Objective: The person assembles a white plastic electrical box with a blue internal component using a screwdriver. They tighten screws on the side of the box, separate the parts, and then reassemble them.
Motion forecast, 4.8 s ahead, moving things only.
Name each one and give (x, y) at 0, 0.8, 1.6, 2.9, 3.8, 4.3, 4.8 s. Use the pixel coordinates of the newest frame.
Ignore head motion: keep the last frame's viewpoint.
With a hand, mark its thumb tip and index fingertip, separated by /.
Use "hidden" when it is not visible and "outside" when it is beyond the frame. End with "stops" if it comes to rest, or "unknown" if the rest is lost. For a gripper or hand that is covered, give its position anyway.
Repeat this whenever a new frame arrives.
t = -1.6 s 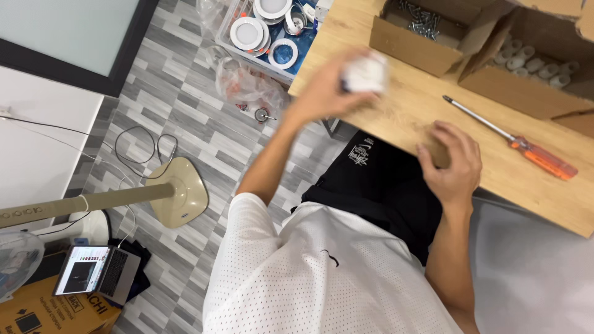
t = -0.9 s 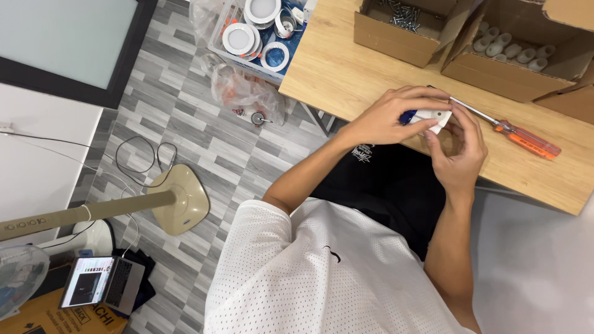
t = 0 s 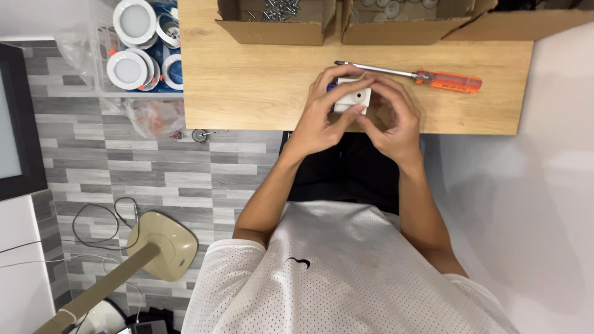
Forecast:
white box with blue end: (350, 95) (350, 95) (349, 96) (358, 103) (353, 82) stops
orange-handled screwdriver: (420, 77) (420, 77) (420, 77) (420, 77) (460, 118) (451, 122) (448, 126)
small white plastic cap: (358, 96) (360, 93) (349, 86) hidden hidden hidden hidden
left hand: (362, 106)/(372, 79) (365, 107)/(356, 78) (361, 97)/(356, 75) (360, 112)/(373, 108) (360, 102)/(349, 68) (364, 104)/(351, 69) (374, 107)/(352, 70)
right hand: (354, 112)/(371, 81) (355, 110)/(370, 83) (350, 112)/(368, 82) (435, 85)/(455, 66) (505, 122)/(508, 123) (498, 123)/(498, 125) (481, 130)/(485, 132)

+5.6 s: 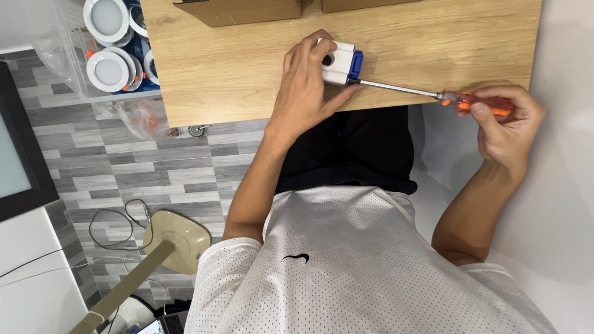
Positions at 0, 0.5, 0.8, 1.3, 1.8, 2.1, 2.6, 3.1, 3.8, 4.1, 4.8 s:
right hand: (474, 100)/(479, 97) (477, 92)/(471, 96) (468, 109)/(484, 102) (467, 107)/(480, 99) (477, 95)/(474, 95) (463, 117)/(479, 82) (459, 114)/(477, 104) (464, 110)/(478, 107) (463, 112)/(486, 101) (482, 96)/(474, 101) (466, 114)/(478, 107)

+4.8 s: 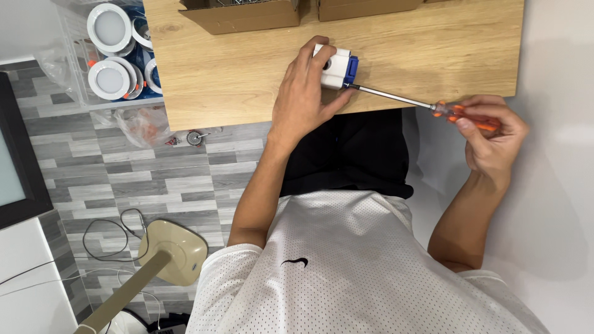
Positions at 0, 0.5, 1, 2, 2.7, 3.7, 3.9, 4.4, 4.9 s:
orange-handled screwdriver: (437, 109) (437, 110) (442, 121) (448, 114) (451, 108) (437, 110) stops
small metal screw: (347, 85) (347, 87) (352, 97) hidden hidden hidden hidden hidden hidden
left hand: (353, 90)/(333, 51) (354, 90)/(334, 49) (328, 111)/(333, 71) outside (352, 101)/(347, 76) (357, 102)/(354, 73) stops
right hand: (458, 119)/(470, 112) (458, 125)/(468, 120) (461, 137)/(475, 130) (464, 128)/(473, 127) (492, 114)/(486, 111) (481, 106)/(476, 114) (476, 106)/(468, 122) (461, 121)/(476, 110) (470, 101)/(461, 117)

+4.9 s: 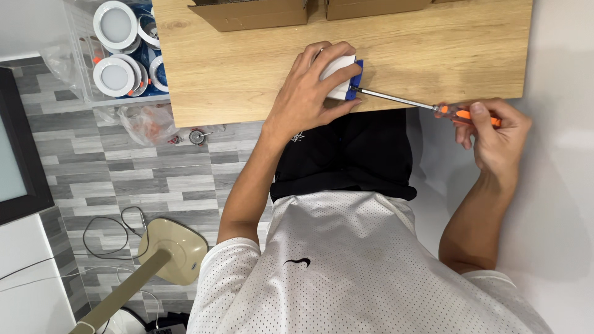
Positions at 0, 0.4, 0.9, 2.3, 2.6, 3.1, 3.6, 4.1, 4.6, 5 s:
right hand: (475, 102)/(465, 117) (461, 121)/(470, 128) (468, 109)/(464, 106) (456, 122)/(473, 116) (467, 106)/(459, 113) (485, 104)/(455, 115) (460, 126)/(470, 106) (458, 124)/(473, 118) (459, 122)/(471, 117) (463, 119)/(460, 117)

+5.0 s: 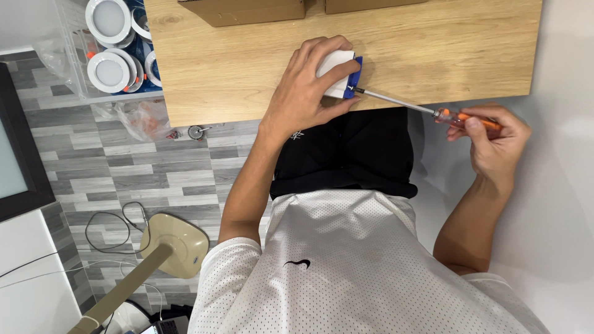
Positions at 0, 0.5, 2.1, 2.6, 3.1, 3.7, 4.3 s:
left hand: (361, 96)/(357, 67) (361, 95)/(356, 68) outside (353, 101)/(345, 50) (354, 98)/(345, 73) (351, 96)/(350, 84) (351, 98)/(353, 86)
right hand: (468, 116)/(465, 114) (471, 115)/(468, 112) (461, 139)/(471, 134) (477, 133)/(485, 122) (485, 124)/(488, 116) (487, 121)/(488, 114) (488, 121)/(481, 115)

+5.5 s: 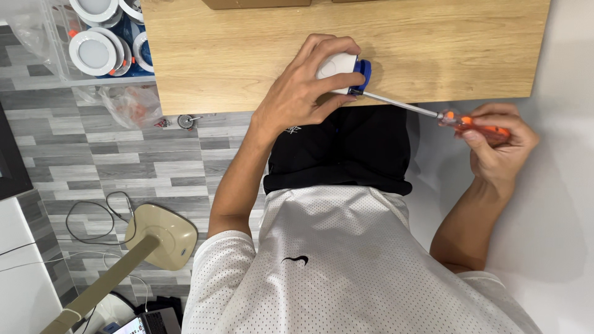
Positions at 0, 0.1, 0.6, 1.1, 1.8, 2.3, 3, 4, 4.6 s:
left hand: (357, 90)/(363, 81) (358, 90)/(363, 81) (357, 91)/(363, 82) (355, 90)/(362, 81) (356, 91)/(362, 82) (358, 93)/(362, 82) (359, 102)/(364, 86) (354, 90)/(364, 81) (360, 91)/(361, 84)
right hand: (464, 129)/(475, 123) (460, 130)/(479, 128) (473, 124)/(478, 120) (479, 117)/(466, 117) (472, 123)/(480, 116) (472, 122)/(472, 116) (461, 136)/(480, 120) (468, 131)/(484, 115) (468, 134)/(483, 128)

